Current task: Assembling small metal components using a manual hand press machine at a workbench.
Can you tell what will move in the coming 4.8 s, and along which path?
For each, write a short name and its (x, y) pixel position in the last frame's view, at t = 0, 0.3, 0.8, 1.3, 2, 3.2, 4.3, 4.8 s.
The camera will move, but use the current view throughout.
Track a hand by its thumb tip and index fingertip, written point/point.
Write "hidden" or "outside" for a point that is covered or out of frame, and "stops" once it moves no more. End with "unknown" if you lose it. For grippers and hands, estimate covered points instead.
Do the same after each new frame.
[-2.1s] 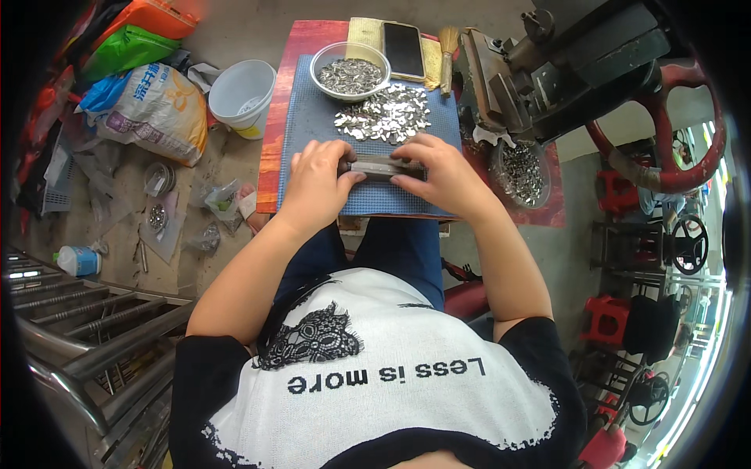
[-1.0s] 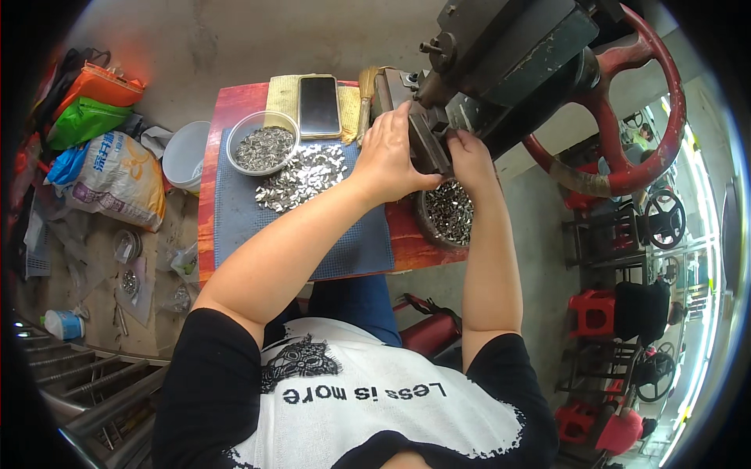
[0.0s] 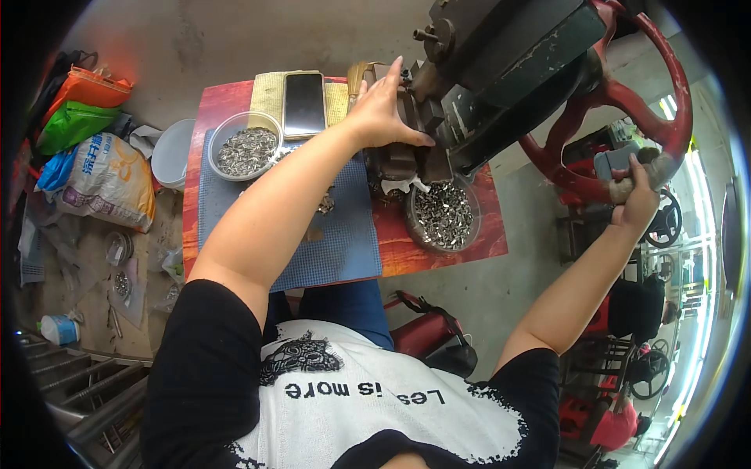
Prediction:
slotted dark metal jig bar: (411, 115) (409, 117) (420, 142) (465, 193) (459, 187) (302, 239) stops
thin flat metal strip: (425, 140) (424, 140) (423, 140) (394, 169) (357, 207) hidden (338, 197) (338, 197)
red press handwheel: (606, 103) (605, 109) (610, 103) (598, 119) stops
left hand: (427, 145)/(393, 59) (431, 144)/(395, 60) (434, 182)/(387, 90) (459, 236)/(470, 140) (361, 234)/(347, 177) (289, 205)/(290, 207) (264, 240)/(262, 233) (262, 243)/(264, 233)
right hand: (632, 156)/(634, 161) (589, 167)/(591, 174) (580, 163)/(583, 169) (478, 186)/(463, 185) (466, 172)/(447, 178) (322, 208)/(324, 199) (330, 244)/(332, 238) (321, 207)/(323, 202)

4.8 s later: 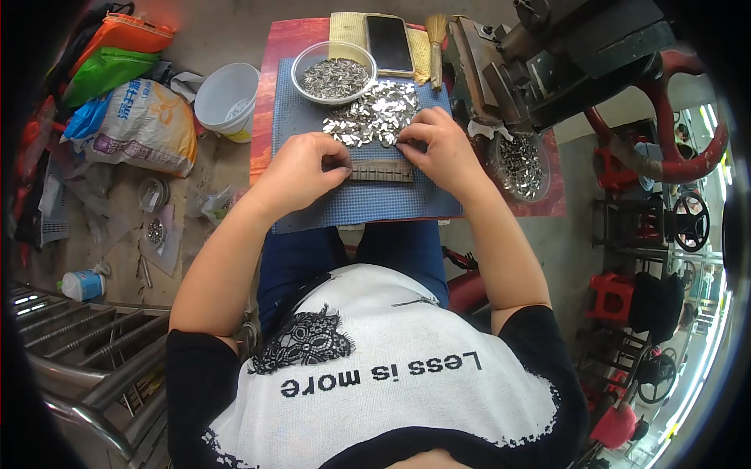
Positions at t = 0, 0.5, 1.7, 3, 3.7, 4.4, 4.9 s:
left hand: (342, 174)/(343, 164) (363, 157)/(365, 148) (351, 173)/(350, 168) (360, 172)/(357, 162) (364, 137)/(362, 133) (365, 171)/(364, 161) (311, 83)/(307, 61)
right hand: (404, 144)/(406, 138) (400, 176)/(403, 165) (407, 151)/(408, 143) (391, 139)/(393, 135) (385, 175)/(387, 165) (412, 161)/(411, 154) (401, 163)/(410, 162)

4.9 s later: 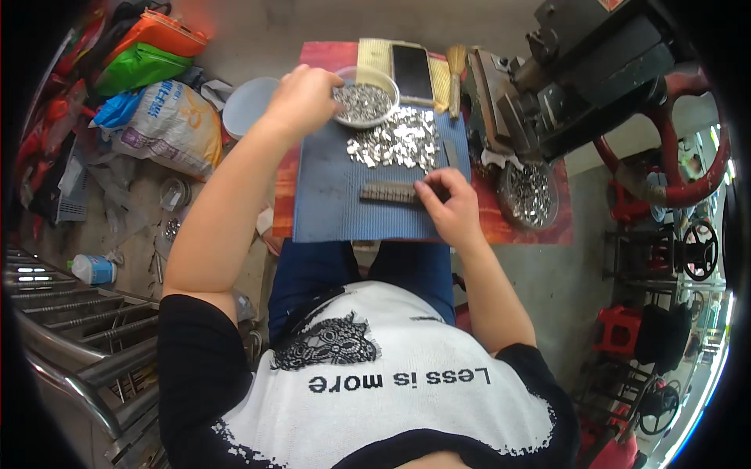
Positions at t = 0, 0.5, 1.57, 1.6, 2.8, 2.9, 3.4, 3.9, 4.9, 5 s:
bunch of small metal pins: hidden (375, 107) (365, 81) (364, 81) (365, 85) (367, 86) (377, 171) (364, 182) (392, 187) (397, 186)
left hand: (340, 105)/(337, 84) (370, 116)/(371, 100) (369, 95)/(372, 88) (370, 94)/(373, 87) (365, 97)/(357, 90) (369, 98)/(360, 91) (371, 190)/(359, 170) (374, 198)/(357, 183) (374, 199)/(359, 189) (375, 198)/(359, 190)
right hand: (418, 187)/(427, 187) (420, 188)/(428, 187) (364, 85)/(372, 92) (364, 82)/(372, 88) (363, 86)/(370, 91) (365, 86)/(373, 92) (377, 178)/(383, 173) (368, 183)/(377, 173) (395, 190)/(401, 184) (399, 190)/(405, 185)

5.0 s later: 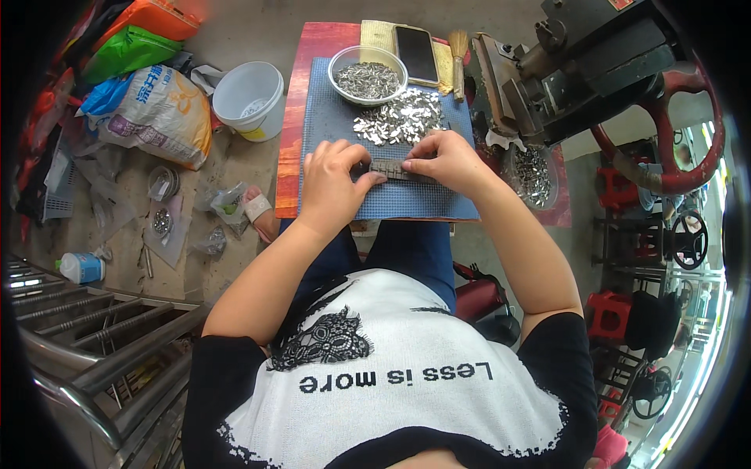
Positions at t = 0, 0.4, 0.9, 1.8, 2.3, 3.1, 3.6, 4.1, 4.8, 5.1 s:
slotted dark metal jig bar: (391, 171) (397, 171) (400, 170) (401, 172) (400, 170) (402, 173) (402, 173) (398, 170) (399, 175) (455, 141)
thin flat metal strip: (460, 148) (460, 148) (460, 148) (460, 148) (460, 148) (460, 148) (460, 148) (419, 160) (396, 173) (456, 137)
bunch of small metal pins: (402, 165) (411, 167) (420, 168) (374, 87) hidden hidden hidden hidden hidden hidden
left hand: (381, 177)/(365, 169) (380, 178)/(365, 169) (380, 178)/(365, 168) (362, 165)/(360, 157) (372, 180)/(361, 164) (372, 178)/(364, 163) (373, 178)/(365, 164) (366, 163)/(364, 158) (370, 180)/(365, 164) (420, 141)/(413, 111)
right hand: (405, 169)/(409, 165) (415, 170)/(415, 166) (424, 171)/(424, 165) (376, 88)/(379, 81) (433, 167)/(433, 162) (434, 169)/(434, 160) (454, 110)/(463, 109) (428, 171)/(428, 154) (416, 183)/(415, 166) (465, 157)/(468, 142)

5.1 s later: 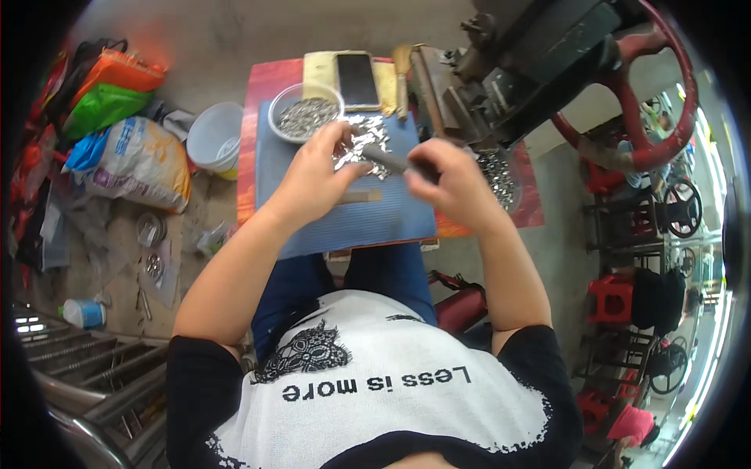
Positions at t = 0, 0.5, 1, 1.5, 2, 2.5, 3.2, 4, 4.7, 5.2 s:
slotted dark metal jig bar: (399, 163) (465, 108) (465, 115) (465, 114) (458, 94) (463, 115) (494, 146) (500, 160) (358, 202) (364, 200)
thin flat metal strip: (398, 159) (469, 105) (470, 113) (470, 111) (469, 111) (469, 112) (499, 141) (412, 169) (407, 159) (402, 149)
left hand: (364, 169)/(355, 140) (479, 147)/(451, 69) (480, 148)/(445, 72) (480, 142)/(439, 65) (474, 118)/(442, 48) (479, 150)/(438, 69) (496, 181)/(496, 91) (411, 193)/(405, 142) (340, 208)/(330, 194) (341, 176)/(340, 167)
right hand: (411, 177)/(414, 162) (477, 118)/(485, 114) (483, 100)/(485, 111) (619, 145)/(629, 148) (661, 136)/(662, 141) (627, 145)/(633, 149) (517, 153)/(499, 155) (509, 152)/(492, 158) (374, 175)/(378, 169) (386, 196)/(387, 189)

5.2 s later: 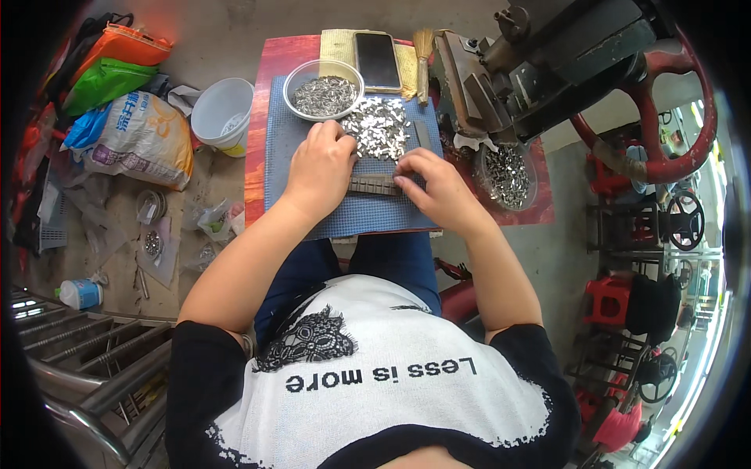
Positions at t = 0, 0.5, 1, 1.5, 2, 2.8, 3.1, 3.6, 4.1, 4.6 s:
left hand: (352, 159)/(352, 150) (338, 184)/(336, 175) (353, 173)/(354, 162) (379, 153)/(379, 145) (358, 166)/(358, 159) (342, 185)/(340, 176) (339, 183)/(339, 177) (354, 157)/(353, 149) (353, 186)/(349, 178) (354, 152)/(353, 146)
right hand: (400, 182)/(401, 175) (399, 192)/(402, 184) (399, 167)/(406, 161) (398, 174)/(397, 166) (391, 179)/(391, 169) (383, 185)/(384, 176) (376, 164)/(378, 157) (377, 159)/(381, 154) (379, 185)/(379, 174) (392, 173)/(392, 162)

